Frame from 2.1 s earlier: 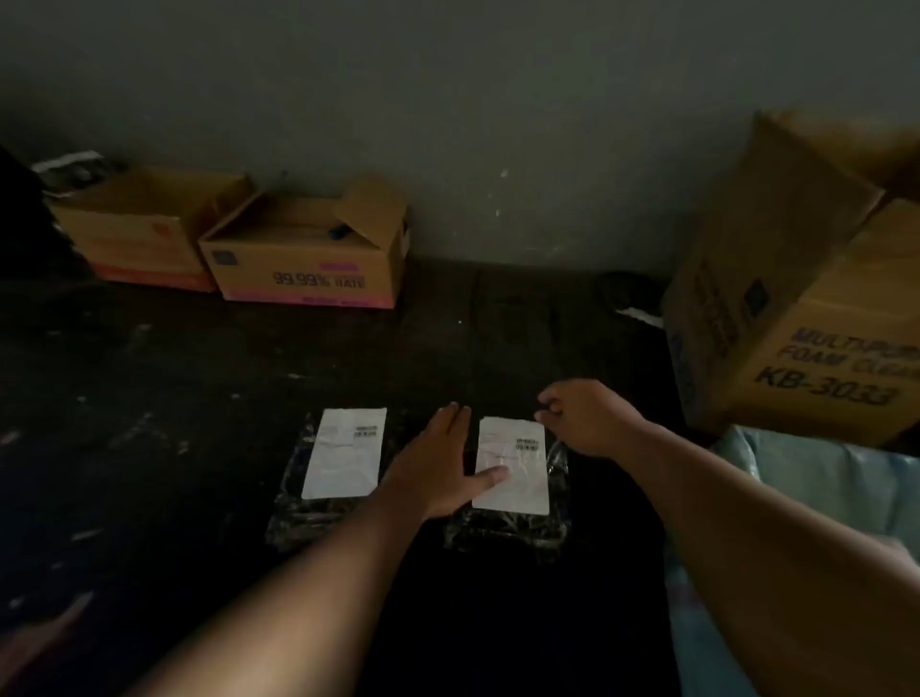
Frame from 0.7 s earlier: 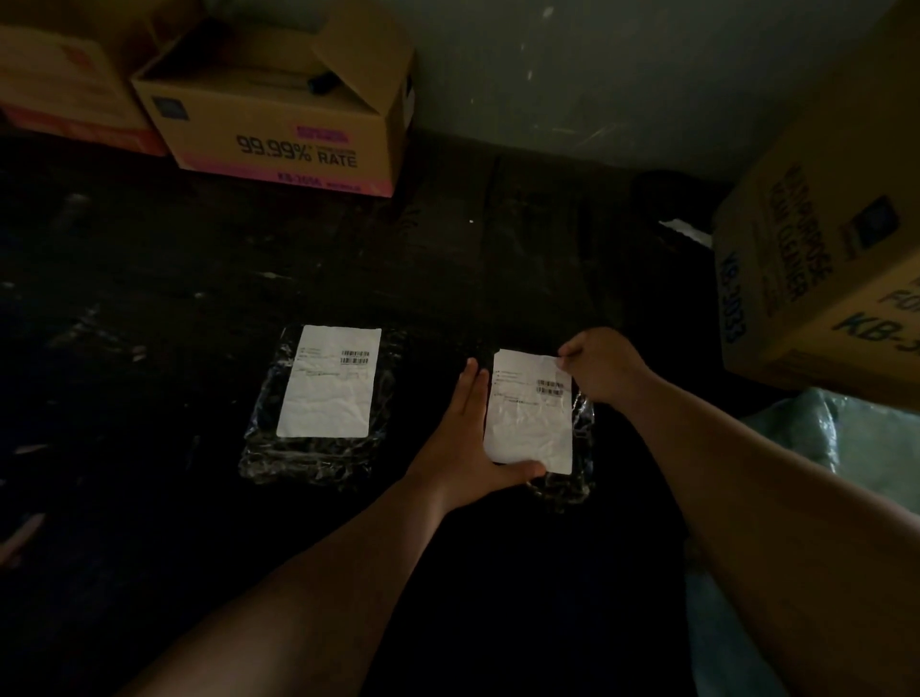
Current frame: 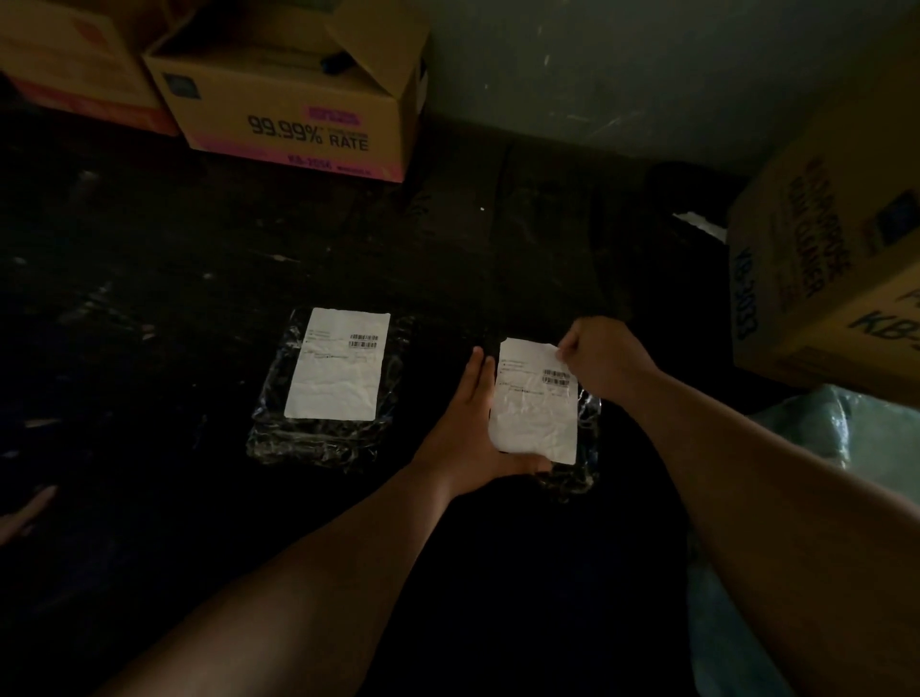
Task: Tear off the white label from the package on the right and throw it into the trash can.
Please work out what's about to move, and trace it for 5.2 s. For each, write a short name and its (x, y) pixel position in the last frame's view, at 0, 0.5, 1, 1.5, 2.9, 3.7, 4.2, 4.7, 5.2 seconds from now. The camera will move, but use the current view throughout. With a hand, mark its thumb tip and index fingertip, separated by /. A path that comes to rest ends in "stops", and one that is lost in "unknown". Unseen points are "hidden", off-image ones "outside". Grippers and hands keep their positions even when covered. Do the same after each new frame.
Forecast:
white shipping label: (535, 401) (534, 404) (538, 401) (536, 404) (532, 407) (534, 417) (533, 426) (537, 416) (539, 424)
left hand: (549, 462)/(487, 351) (547, 467)/(486, 355) (549, 463)/(489, 353) (549, 464)/(489, 352) (547, 464)/(485, 353) (547, 466)/(488, 354) (548, 462)/(489, 356) (533, 472)/(515, 350) (547, 466)/(502, 354)
right hand: (564, 349)/(567, 358) (557, 353)/(556, 359) (558, 352)/(558, 354) (550, 360)/(553, 368) (544, 357)/(540, 353) (539, 363)/(539, 359) (549, 378)/(542, 369) (558, 364)/(554, 349) (555, 374)/(554, 372)

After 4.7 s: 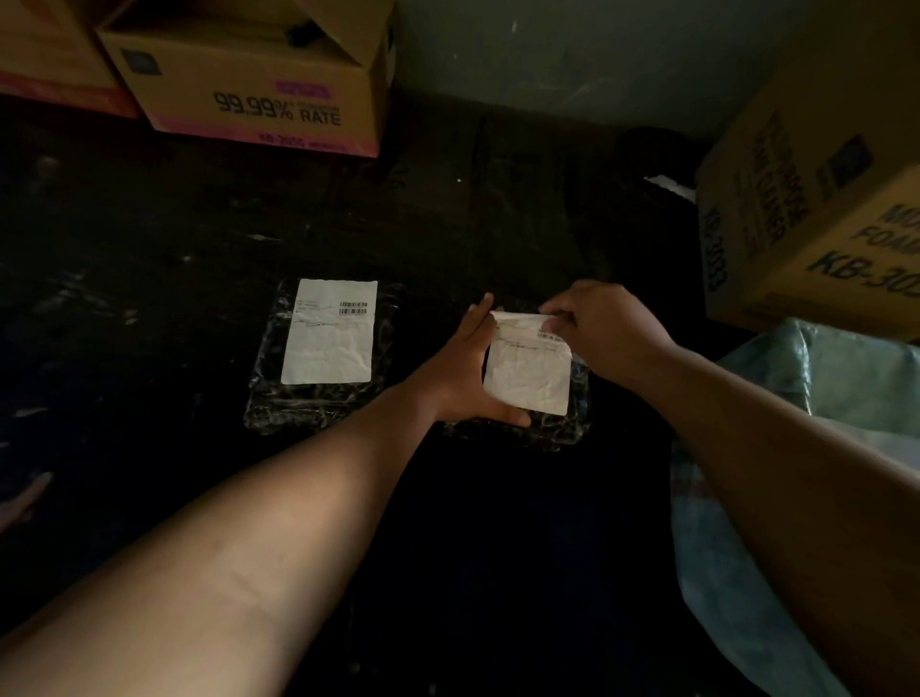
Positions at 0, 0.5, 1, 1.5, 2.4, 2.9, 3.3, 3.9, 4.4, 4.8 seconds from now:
white shipping label: (528, 362) (531, 366) (540, 369) (539, 375) (543, 377) (554, 372) (567, 370) (612, 349) (866, 415) outside
left hand: (526, 419)/(502, 308) (539, 413)/(490, 313) (535, 422)/(502, 310) (534, 416)/(503, 321) (530, 420)/(500, 321) (529, 421)/(503, 320) (527, 420)/(502, 319) (522, 428)/(502, 320) (622, 391)/(579, 318) (917, 519)/(860, 442)
right hand: (544, 314)/(540, 302) (543, 322)/(542, 322) (561, 314)/(550, 297) (558, 326)/(551, 322) (586, 326)/(576, 321) (609, 317)/(592, 320) (620, 320)/(604, 321) (685, 296)/(671, 280) outside/(910, 314) outside

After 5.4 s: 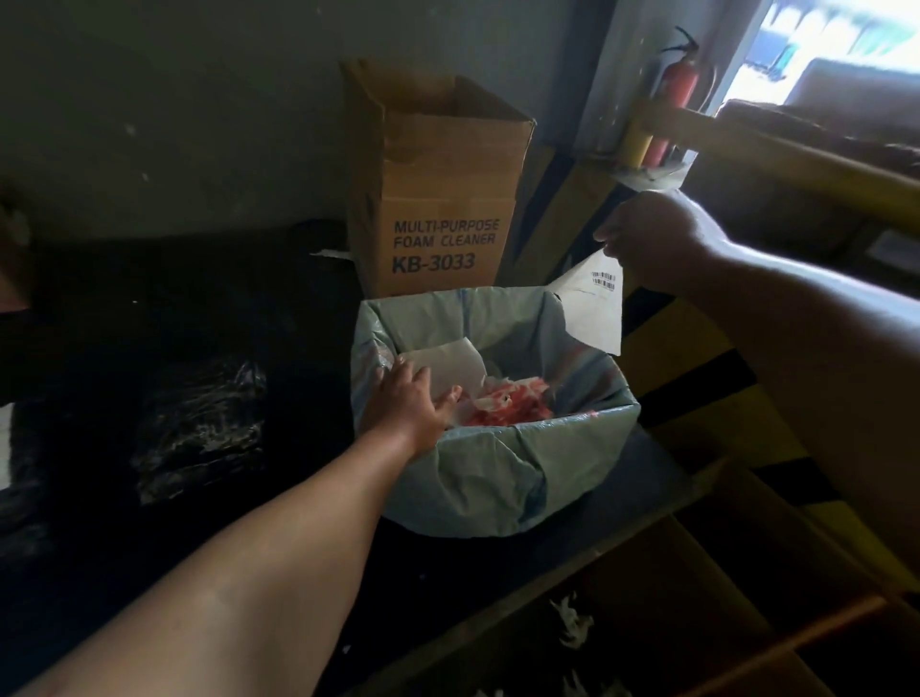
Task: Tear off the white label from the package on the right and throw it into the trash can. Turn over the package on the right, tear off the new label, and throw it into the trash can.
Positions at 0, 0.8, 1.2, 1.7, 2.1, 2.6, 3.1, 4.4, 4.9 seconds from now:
white shipping label: (591, 300) (545, 355) (545, 355) hidden hidden hidden hidden hidden hidden
crinkled black plastic-wrapped package: (201, 428) (201, 428) (201, 428) (200, 410) (208, 408) (207, 431) (227, 570) (263, 604) (263, 604)
left hand: (455, 384)/(421, 362) (461, 384)/(426, 364) (331, 422)/(304, 390) (155, 567)/(125, 533) (152, 578)/(124, 539) (145, 580)/(121, 539) (115, 607)/(93, 566) (184, 458)/(140, 435) (211, 442)/(152, 406)
right hand: (614, 240)/(609, 244) (558, 267)/(562, 261) (336, 352)/(343, 344) (198, 404)/(226, 381) (197, 402)/(237, 378) (197, 421)/(225, 392) (219, 578)/(241, 533) (219, 412)/(227, 414) (215, 378)/(224, 371)

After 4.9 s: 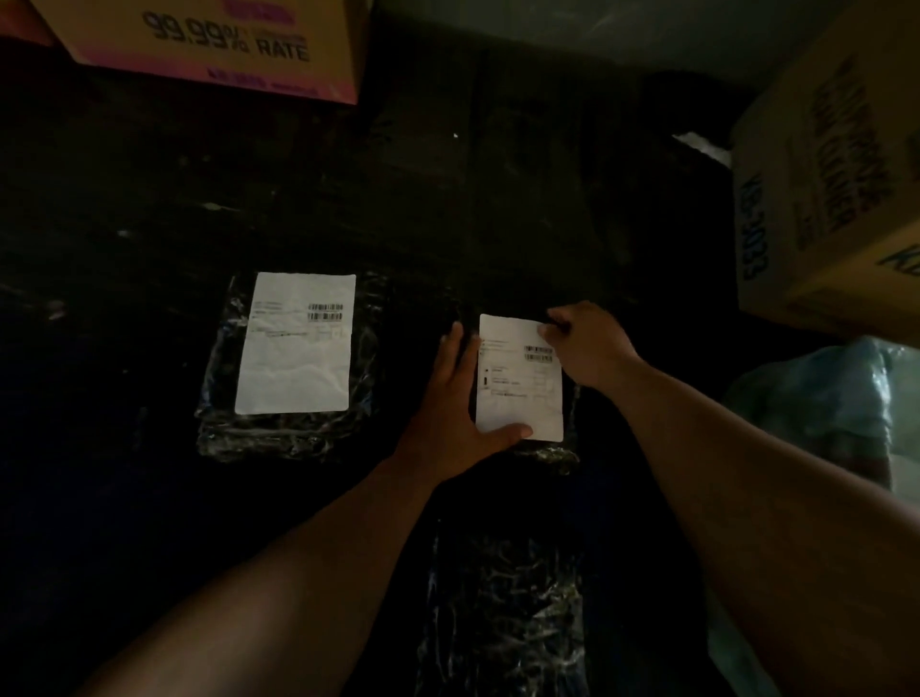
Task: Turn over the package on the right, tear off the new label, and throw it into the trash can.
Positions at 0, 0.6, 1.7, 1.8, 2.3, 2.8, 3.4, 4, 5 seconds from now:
white shipping label with black mark: (519, 378) (517, 377) (515, 380) (516, 381) (516, 387) (515, 391) (515, 418) (516, 446) (523, 442)
left hand: (529, 425)/(471, 332) (528, 427)/(472, 332) (534, 447)/(465, 333) (535, 448)/(465, 335) (533, 449)/(468, 335) (529, 460)/(466, 337) (525, 462)/(467, 338) stops
right hand: (543, 320)/(549, 306) (552, 320)/(547, 325) (542, 321)/(541, 323) (539, 322)/(539, 326) (543, 327)/(539, 323) (530, 333)/(528, 341) (525, 361)/(523, 363) (540, 365)/(538, 369) (567, 352)/(559, 326)

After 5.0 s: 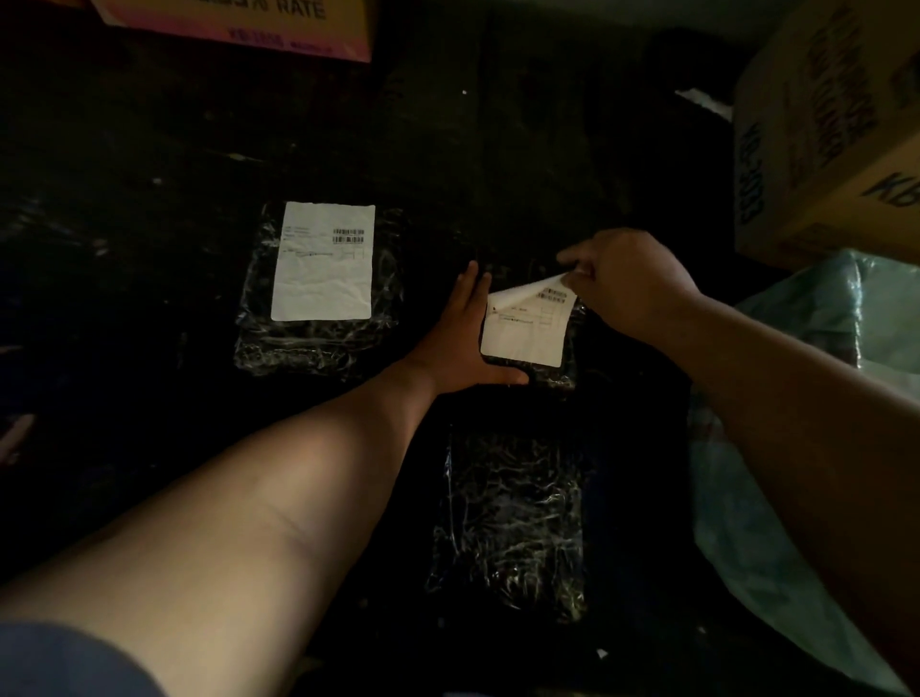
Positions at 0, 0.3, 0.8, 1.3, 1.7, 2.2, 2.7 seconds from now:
white shipping label with black mark: (528, 322) (525, 325) (531, 318) (535, 329) (536, 327) (546, 326) (658, 284)
right hand: (568, 266)/(561, 247) (554, 276)/(556, 279) (569, 262)/(561, 250) (581, 280)/(573, 276) (584, 275)/(577, 275) (595, 277)/(586, 278) (770, 191)/(740, 185)

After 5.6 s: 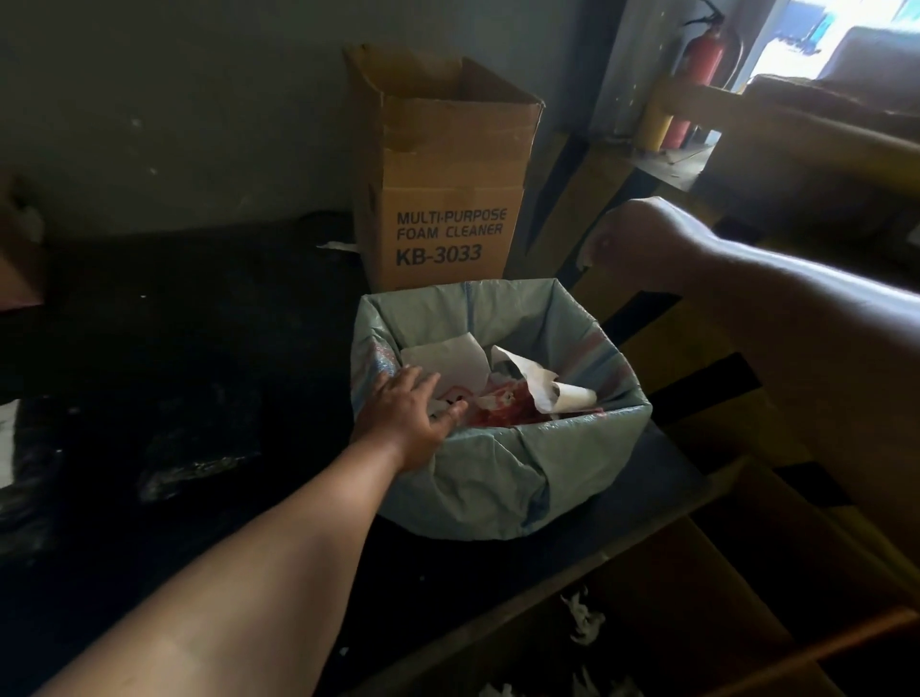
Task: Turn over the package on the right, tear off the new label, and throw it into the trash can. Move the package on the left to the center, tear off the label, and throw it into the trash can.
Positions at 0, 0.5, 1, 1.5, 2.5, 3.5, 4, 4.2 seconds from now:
smooth black plastic-wrapped package: (201, 446) (201, 446) (201, 446) (201, 446) (152, 517) (172, 583) (144, 581) (144, 581)
left hand: (460, 401)/(434, 368) (359, 407)/(330, 367) (119, 570)/(103, 541) (135, 585)/(122, 544) (111, 631)/(97, 585) (36, 667)/(59, 620) outside outside
right hand: (596, 251)/(595, 260) (371, 337)/(378, 320) (202, 452)/(226, 418) (191, 433)/(247, 390) (170, 506)/(209, 455) (123, 533)/(180, 480) outside outside

